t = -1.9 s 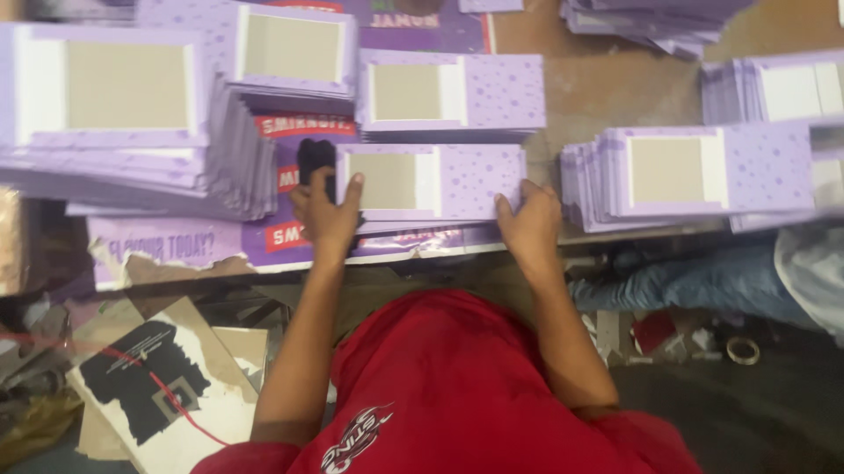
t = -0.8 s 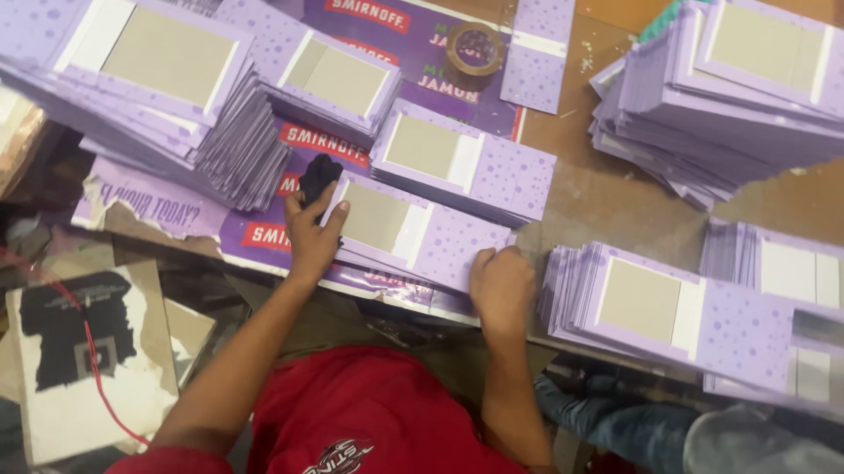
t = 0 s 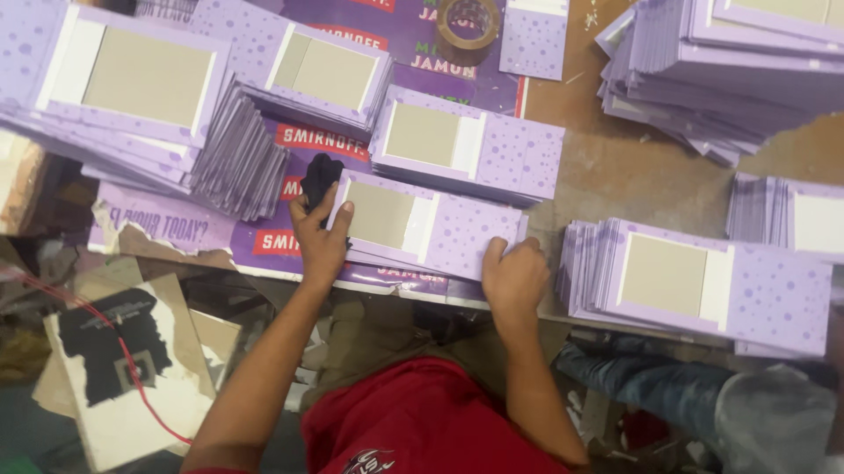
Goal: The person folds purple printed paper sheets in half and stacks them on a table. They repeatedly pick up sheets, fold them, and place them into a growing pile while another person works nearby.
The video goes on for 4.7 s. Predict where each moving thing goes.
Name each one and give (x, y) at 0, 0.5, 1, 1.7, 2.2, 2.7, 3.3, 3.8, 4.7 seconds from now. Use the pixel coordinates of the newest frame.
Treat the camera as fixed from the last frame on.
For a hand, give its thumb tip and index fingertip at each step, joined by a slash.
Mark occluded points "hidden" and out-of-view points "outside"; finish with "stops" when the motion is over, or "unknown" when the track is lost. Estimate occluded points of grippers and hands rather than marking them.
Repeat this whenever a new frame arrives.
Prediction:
left hand: (349, 209)/(336, 188) (347, 208)/(335, 186) (346, 204)/(334, 182) (341, 201)/(329, 181) (381, 235)/(358, 174) (422, 264)/(461, 200) (428, 270)/(463, 209) (433, 274)/(461, 202) (451, 244)/(453, 172)
right hand: (501, 240)/(517, 251) (499, 232)/(511, 243) (467, 241)/(511, 227) (451, 274)/(458, 188) (458, 276)/(467, 194) (459, 275)/(463, 184) (458, 259)/(470, 175) (513, 239)/(524, 232) (466, 227)/(459, 221)

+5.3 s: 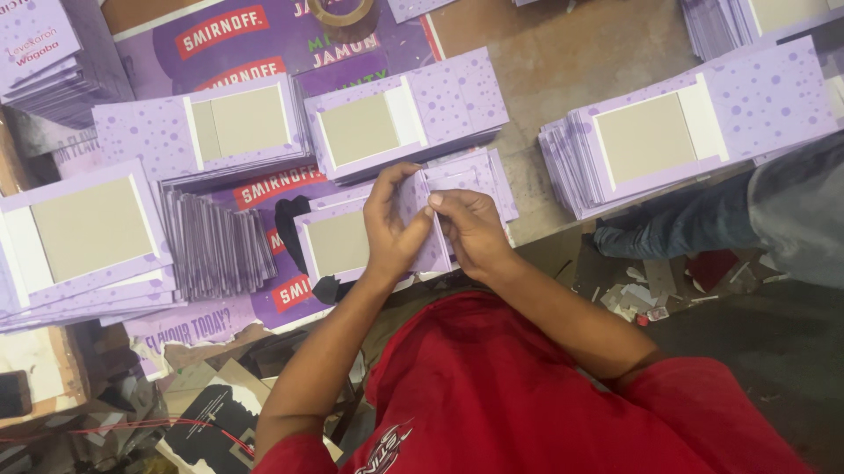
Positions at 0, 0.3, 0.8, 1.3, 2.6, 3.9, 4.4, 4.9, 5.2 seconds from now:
purple dotted card cover: (393, 230) (392, 229) (393, 228) (391, 225) (393, 226) (395, 222) (391, 219) (387, 213) (388, 211)
black cloth: (291, 237) (291, 237) (291, 237) (291, 237) (291, 237) (291, 237) (322, 285) (377, 261) (368, 259)
left hand: (427, 210)/(415, 169) (437, 217)/(413, 177) (435, 216)/(413, 168) (441, 217)/(420, 177) (436, 210)/(421, 170) (301, 273)/(288, 253) (325, 279)/(305, 244) (425, 263)/(406, 237) (417, 230)/(385, 216)
right hand: (438, 198)/(430, 201) (438, 199)/(431, 203) (437, 198)/(431, 203) (440, 205)/(431, 208) (457, 203)/(456, 192) (470, 233)/(479, 215) (464, 220)/(476, 213) (467, 213)/(464, 219) (469, 214)/(467, 219)

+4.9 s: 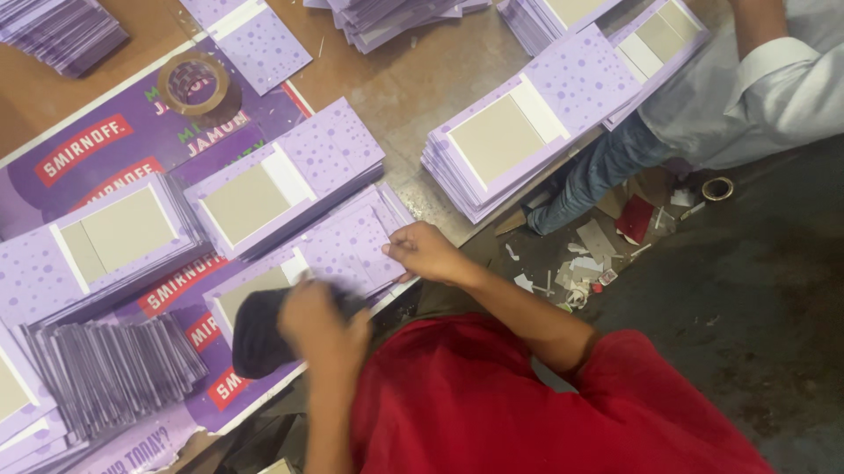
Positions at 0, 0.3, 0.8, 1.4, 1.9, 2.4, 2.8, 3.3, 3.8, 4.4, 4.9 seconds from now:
black cloth: (274, 329) (274, 330) (158, 418) (374, 234) (369, 227) (310, 276) (255, 327) (344, 254) (248, 274) (364, 227) (371, 254)
left hand: (351, 312)/(323, 292) (338, 282)/(302, 279) (242, 303)/(193, 298) (381, 235)/(355, 214) (370, 233)/(350, 211) (326, 277)/(299, 263) (274, 334)/(243, 327) (372, 261)/(337, 237) (263, 289)/(240, 281) (386, 250)/(375, 226) (380, 278)/(377, 255)
right hand: (383, 250)/(384, 256) (385, 250)/(388, 255) (384, 249)/(390, 258) (390, 249)/(388, 252) (396, 248)/(385, 252) (396, 251)/(396, 260) (394, 243)/(385, 234) (388, 286)/(365, 223) (386, 293)/(355, 215) (395, 276)/(370, 199) (391, 282)/(367, 198)

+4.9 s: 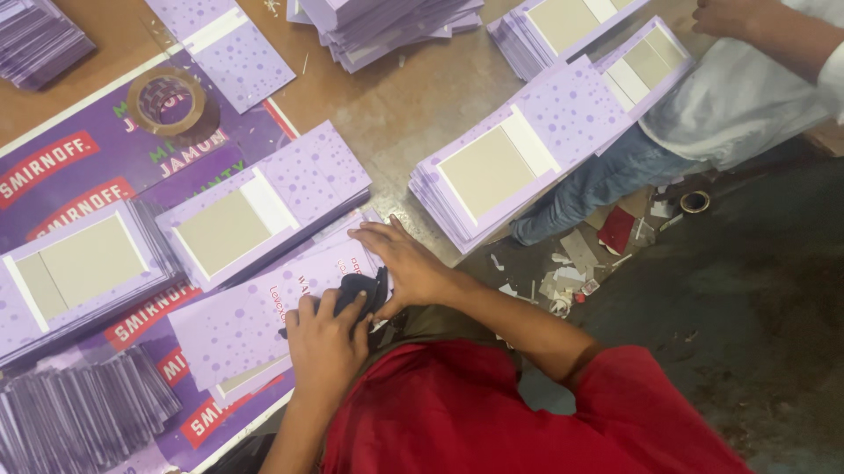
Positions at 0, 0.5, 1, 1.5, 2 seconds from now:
black cloth: (356, 295) (362, 288) (351, 269) (352, 307) (340, 261)
left hand: (366, 318)/(362, 293) (371, 310)/(365, 288) (370, 275)/(354, 262) (366, 313)/(354, 297) (359, 267)/(344, 254)

